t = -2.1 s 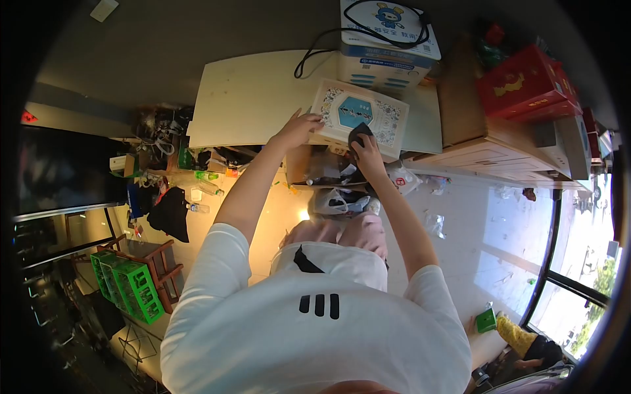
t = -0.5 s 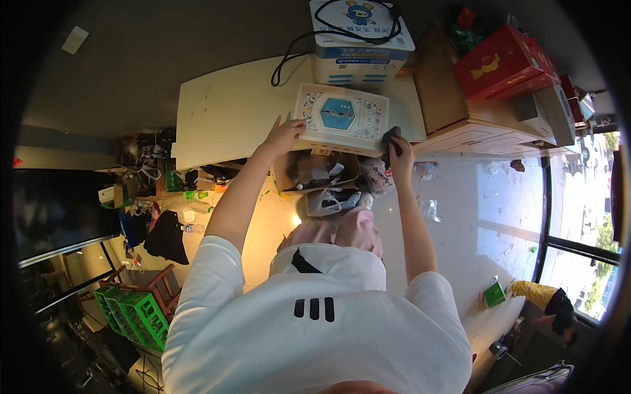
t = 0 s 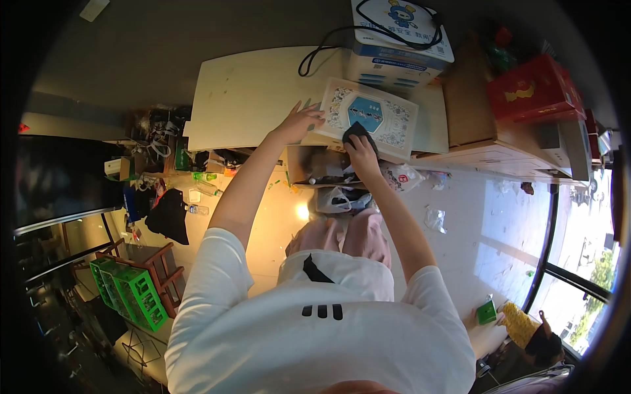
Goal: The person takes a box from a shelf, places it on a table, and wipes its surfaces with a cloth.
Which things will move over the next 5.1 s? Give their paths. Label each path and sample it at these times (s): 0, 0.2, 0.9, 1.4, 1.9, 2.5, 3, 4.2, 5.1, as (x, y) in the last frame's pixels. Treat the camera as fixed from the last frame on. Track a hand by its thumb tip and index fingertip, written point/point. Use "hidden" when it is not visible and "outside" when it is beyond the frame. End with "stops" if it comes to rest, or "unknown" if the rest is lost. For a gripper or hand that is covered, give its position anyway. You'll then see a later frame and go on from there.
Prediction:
dark gray cloth: (357, 133) (331, 128) (338, 144) (345, 148) (341, 133) (347, 135) (413, 153) (419, 148) (420, 126)
left hand: (300, 125)/(322, 124) (299, 124)/(319, 125) (299, 126)/(323, 123) (299, 125)/(323, 123) (300, 119)/(323, 116) (319, 122)/(318, 121) (334, 136)/(325, 126) unknown
right hand: (352, 154)/(348, 144) (325, 149)/(318, 140) (338, 161)/(338, 158) (344, 167)/(342, 161) (336, 152)/(327, 138) (340, 153)/(332, 140) (411, 172)/(407, 160) (418, 156)/(420, 144) (420, 129)/(421, 119)

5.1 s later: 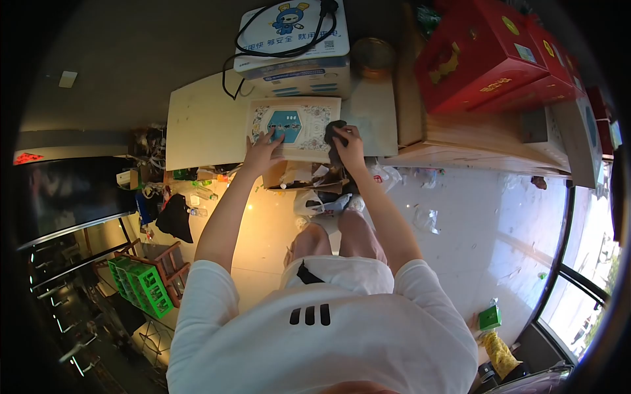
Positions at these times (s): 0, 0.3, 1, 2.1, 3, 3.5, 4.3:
cream box with blue hexagon label: (293, 127) (293, 127) (294, 128) (293, 128) (280, 131) (271, 133) (240, 139)
dark gray cloth: (335, 134) (348, 147) (343, 116) (341, 154) (335, 172) (330, 168) (296, 154)
left hand: (283, 158)/(283, 136) (283, 158)/(283, 136) (283, 158)/(283, 136) (281, 158)/(282, 136) (274, 168)/(271, 147) (266, 164)/(253, 151) (257, 168)/(230, 151)
right hand: (336, 138)/(336, 127) (350, 145)/(354, 137) (345, 111)/(345, 106) (341, 158)/(342, 147) (342, 170)/(340, 158) (328, 167)/(328, 157) (295, 155)/(290, 145)

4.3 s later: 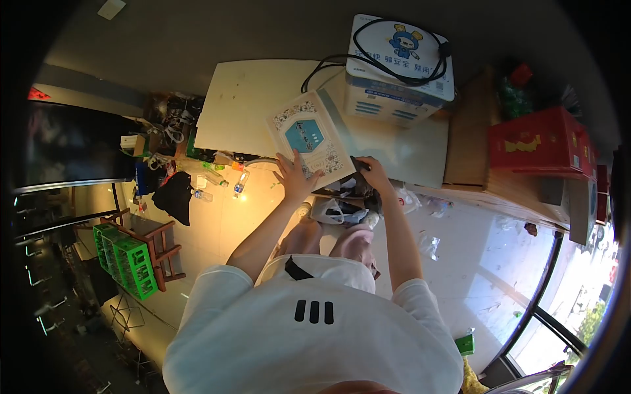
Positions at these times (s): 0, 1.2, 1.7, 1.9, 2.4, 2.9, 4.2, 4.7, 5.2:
cream box with blue hexagon label: (310, 139) (289, 138) (287, 137) (287, 134) stops
dark gray cloth: (360, 168) (339, 190) (326, 185) (310, 178) (317, 181) (308, 155) (273, 169) (292, 171) (277, 170)
left hand: (321, 173)/(295, 148) (306, 189)/(306, 192) (301, 184)/(300, 186) (301, 183)/(300, 184) (305, 183)/(303, 184) (312, 184)/(312, 184) (261, 171)/(257, 176) stops
right hand: (359, 170)/(356, 158) (338, 188)/(338, 178) (327, 188)/(326, 177) (312, 180)/(312, 168) (318, 184)/(318, 174) (314, 169)/(308, 159) (272, 181)/(267, 177) (286, 188)/(281, 182) (269, 186)/(265, 182)

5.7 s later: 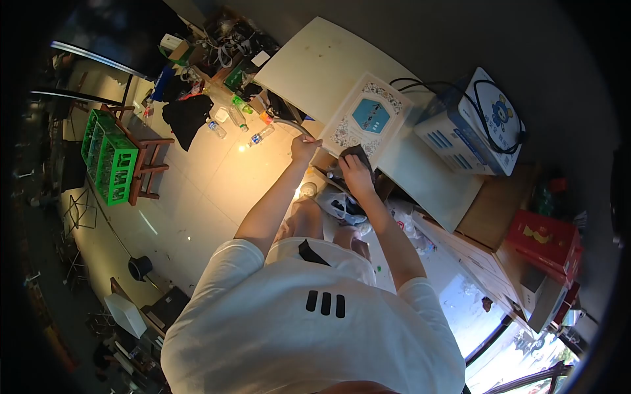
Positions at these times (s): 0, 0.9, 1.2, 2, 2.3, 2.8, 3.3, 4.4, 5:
cream box with blue hexagon label: (366, 122) (368, 121) (369, 120) (366, 120) (351, 114) (357, 112) (351, 134) (354, 119) (358, 118)
dark gray cloth: (357, 156) (355, 150) (356, 151) (395, 156) (395, 177) (404, 185) (408, 164) (398, 118) (392, 128)
left hand: (321, 141)/(313, 143) (325, 140)/(319, 142) (326, 139)/(319, 141) (319, 137)/(314, 138) (302, 112)/(286, 106) (354, 147)/(366, 117) (322, 166)/(353, 146) (380, 145)/(377, 114) (380, 145)/(378, 114)
right hand: (345, 171)/(343, 162) (342, 167)/(341, 159) (346, 168)/(344, 159) (394, 159)/(395, 152) (395, 178)/(397, 173) (402, 186)/(405, 181) (401, 172)/(405, 164) (396, 123)/(396, 116) (394, 126)/(397, 121)

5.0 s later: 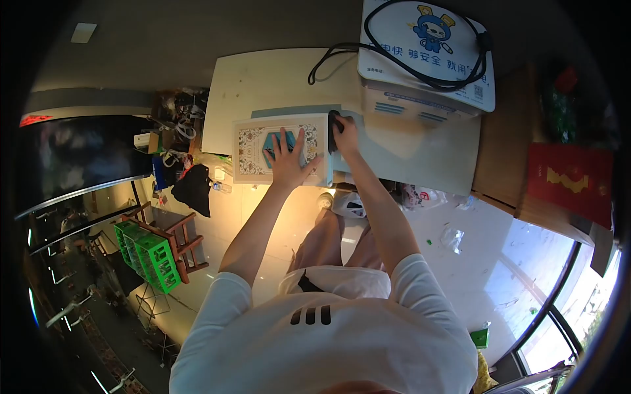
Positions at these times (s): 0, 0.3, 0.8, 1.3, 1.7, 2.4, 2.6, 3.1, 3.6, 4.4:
cream box with blue hexagon label: (281, 149) (282, 148) (284, 149) (283, 149) (282, 149) (283, 148) (283, 148) (282, 150) (283, 148) (316, 165)
dark gray cloth: (333, 126) (339, 157) (333, 166) (329, 153) (344, 134) (342, 177) (336, 170) (335, 186) (343, 194) (385, 196)
left hand: (321, 160)/(300, 129) (315, 165)/(301, 129) (310, 172)/(303, 130) unknown
right hand: (334, 123)/(335, 115) (339, 157)/(336, 149) (332, 168)/(334, 159) (330, 163)/(327, 154) (346, 140)/(344, 131) (347, 182)/(344, 173) (339, 180)/(337, 171) (342, 192)/(337, 184) (346, 201)/(343, 187) (384, 198)/(384, 184)

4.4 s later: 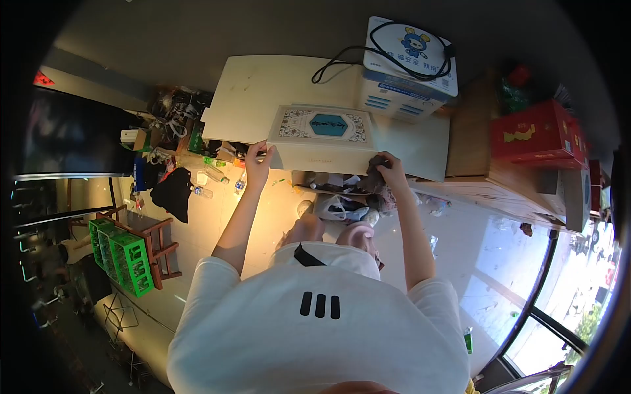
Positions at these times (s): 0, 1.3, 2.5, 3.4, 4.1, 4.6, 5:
cream box with blue hexagon label: (323, 137) (357, 123) (356, 120) stops
dark gray cloth: (378, 165) (382, 110) (347, 128) (328, 138) (367, 134) (367, 140) (392, 135)
left hand: (272, 148)/(268, 143) (312, 99)/(308, 100) (312, 112)/(307, 114) stops
right hand: (377, 167)/(377, 156) (378, 113)/(375, 106) (341, 145)/(334, 133) (326, 155)/(323, 151) (364, 147)/(361, 137) (361, 155)/(359, 145) (385, 143)/(389, 135)

